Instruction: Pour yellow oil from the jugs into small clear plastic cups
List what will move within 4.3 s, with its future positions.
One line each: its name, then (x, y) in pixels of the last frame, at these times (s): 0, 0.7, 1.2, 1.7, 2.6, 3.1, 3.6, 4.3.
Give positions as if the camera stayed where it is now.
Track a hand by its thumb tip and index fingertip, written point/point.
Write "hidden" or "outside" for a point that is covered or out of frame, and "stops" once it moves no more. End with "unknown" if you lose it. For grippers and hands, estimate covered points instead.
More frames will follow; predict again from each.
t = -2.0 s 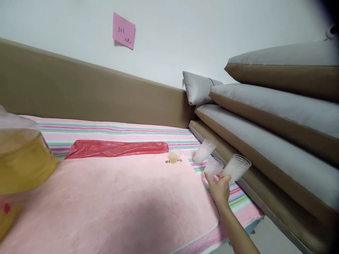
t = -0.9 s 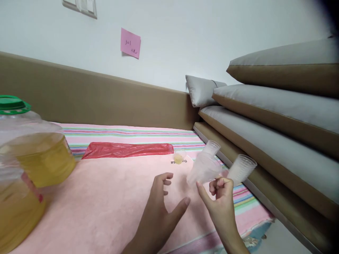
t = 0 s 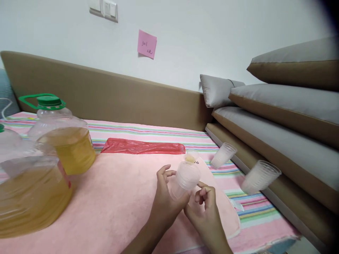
short stack of clear plastic cups: (185, 181) (181, 183) (182, 186) (179, 185) (170, 174) (171, 174) (172, 174) (179, 180)
left hand: (187, 191)/(169, 167) (183, 195)/(169, 169) (184, 197)/(171, 170) (182, 197)/(170, 171) (175, 180)/(158, 162) (174, 180)/(158, 162) (176, 181)/(160, 162) (178, 189)/(167, 169)
right hand: (188, 195)/(201, 195) (185, 182)/(201, 172) (187, 179)/(200, 171) (199, 166)/(213, 161) (197, 166)/(209, 158) (195, 167)/(207, 156) (200, 167)/(207, 157) (174, 189)/(194, 161)

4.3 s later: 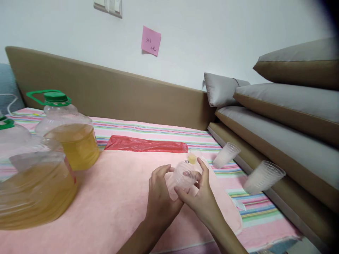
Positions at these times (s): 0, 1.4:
short stack of clear plastic cups: (183, 178) (235, 174)
left hand: (182, 187)/(172, 167) (177, 183)/(181, 188)
right hand: (179, 187)/(198, 160) (227, 171)/(249, 166)

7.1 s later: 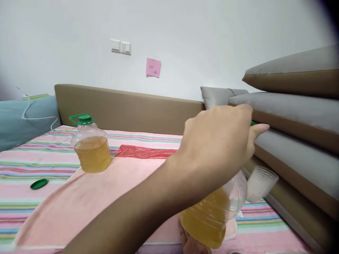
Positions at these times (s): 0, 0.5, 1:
large clear jug of yellow oil: (215, 208) (222, 221) (238, 184)
left hand: (270, 127)/(244, 134) (260, 151)/(244, 153) unknown

